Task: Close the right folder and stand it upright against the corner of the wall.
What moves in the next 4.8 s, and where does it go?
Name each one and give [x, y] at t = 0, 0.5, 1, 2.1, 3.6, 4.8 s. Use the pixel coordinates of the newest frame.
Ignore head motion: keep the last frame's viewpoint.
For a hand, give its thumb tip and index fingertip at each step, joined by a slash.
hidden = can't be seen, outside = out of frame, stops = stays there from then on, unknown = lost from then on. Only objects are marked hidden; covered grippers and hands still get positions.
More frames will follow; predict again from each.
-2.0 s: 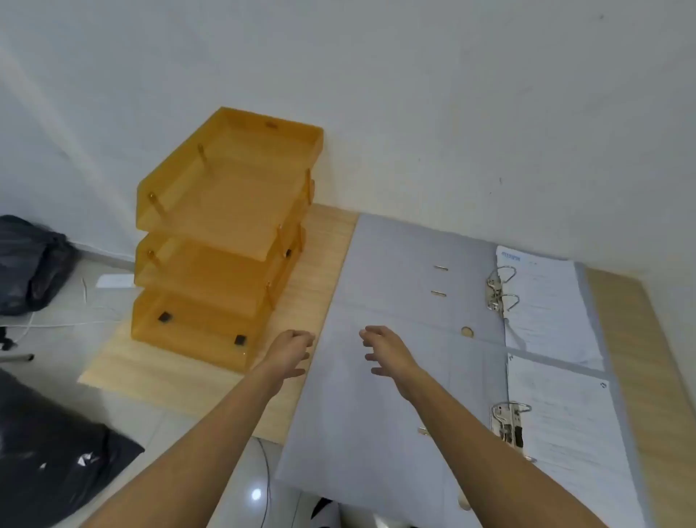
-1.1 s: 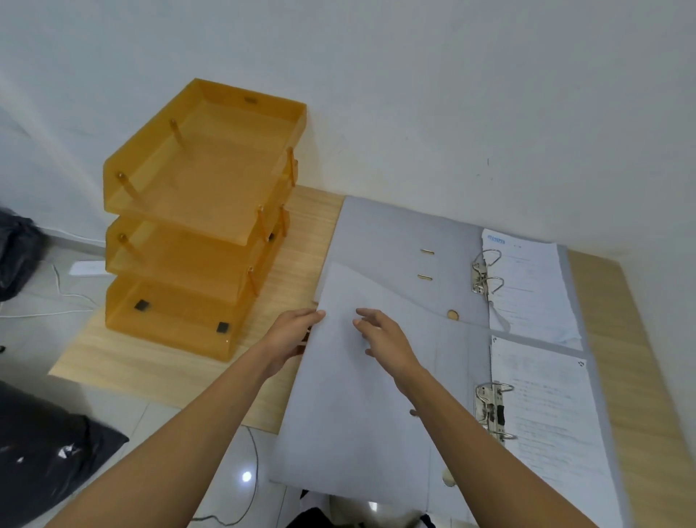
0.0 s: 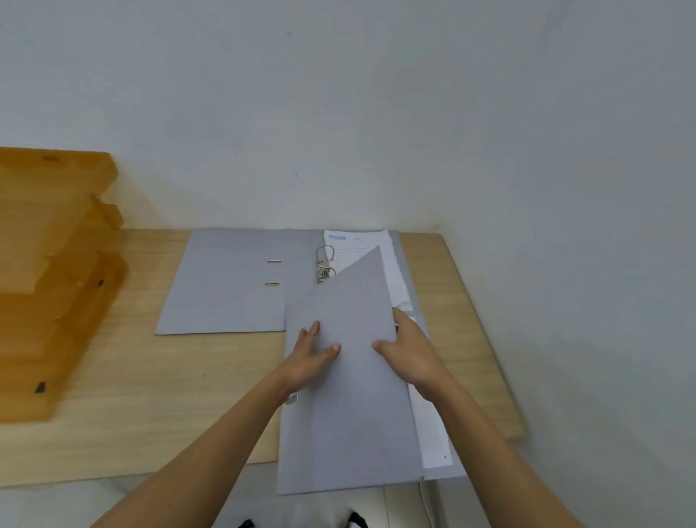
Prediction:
grey lever arch folder: [357, 386] [383, 390] [373, 398] [415, 375] [464, 257] [461, 243]
left hand: [340, 341]/[317, 320] [347, 386]/[316, 356] [348, 391]/[316, 364] [431, 315]/[435, 321] [498, 282]/[469, 239] [482, 265]/[471, 236]
right hand: [380, 346]/[372, 316] [439, 378]/[445, 345] [412, 392]/[426, 357] [442, 310]/[437, 306] [506, 266]/[509, 270] [500, 268]/[498, 254]

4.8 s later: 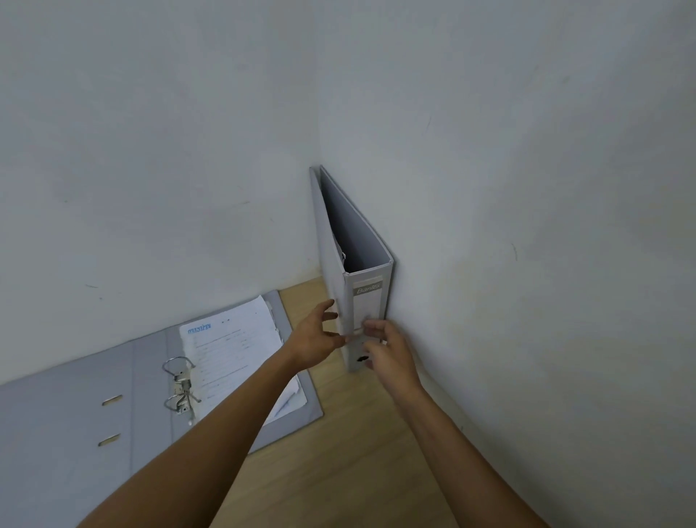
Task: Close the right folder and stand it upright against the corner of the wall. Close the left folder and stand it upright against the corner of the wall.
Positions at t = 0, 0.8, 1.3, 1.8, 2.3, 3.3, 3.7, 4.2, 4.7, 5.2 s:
grey lever arch folder: [350, 278] [373, 272] stops
grey lever arch folder: [152, 408] [152, 408] [152, 408] [152, 408] [137, 422] [173, 395] [221, 398] [227, 408] [238, 415] [237, 377]
left hand: [348, 341]/[332, 299] [126, 471]/[139, 454] outside outside outside [110, 430]/[101, 406] [158, 440]/[118, 434] [174, 461]/[131, 431] [131, 438]/[161, 460] [188, 383]/[215, 380]
right hand: [365, 344]/[361, 323] [186, 437]/[182, 449] [38, 527]/[49, 523] outside/[51, 514] outside/[11, 506] [109, 419]/[119, 387] [248, 418]/[252, 379] [256, 452]/[258, 404] [223, 432]/[243, 409] [207, 373]/[219, 349]

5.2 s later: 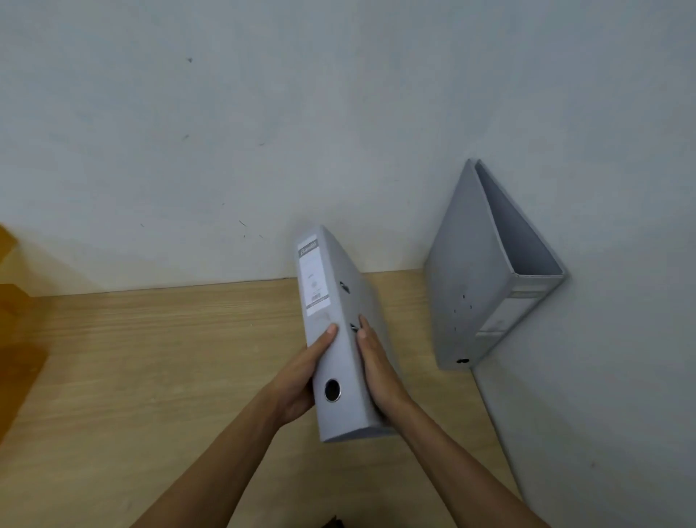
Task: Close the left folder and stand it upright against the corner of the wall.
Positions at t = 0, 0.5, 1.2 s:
grey lever arch folder: [346, 337] [383, 291] [429, 289]
left hand: [338, 331]/[353, 335] [398, 380]/[379, 315] [437, 368]/[411, 302]
right hand: [357, 327]/[357, 308] [390, 350]/[405, 302] [458, 356]/[466, 350]

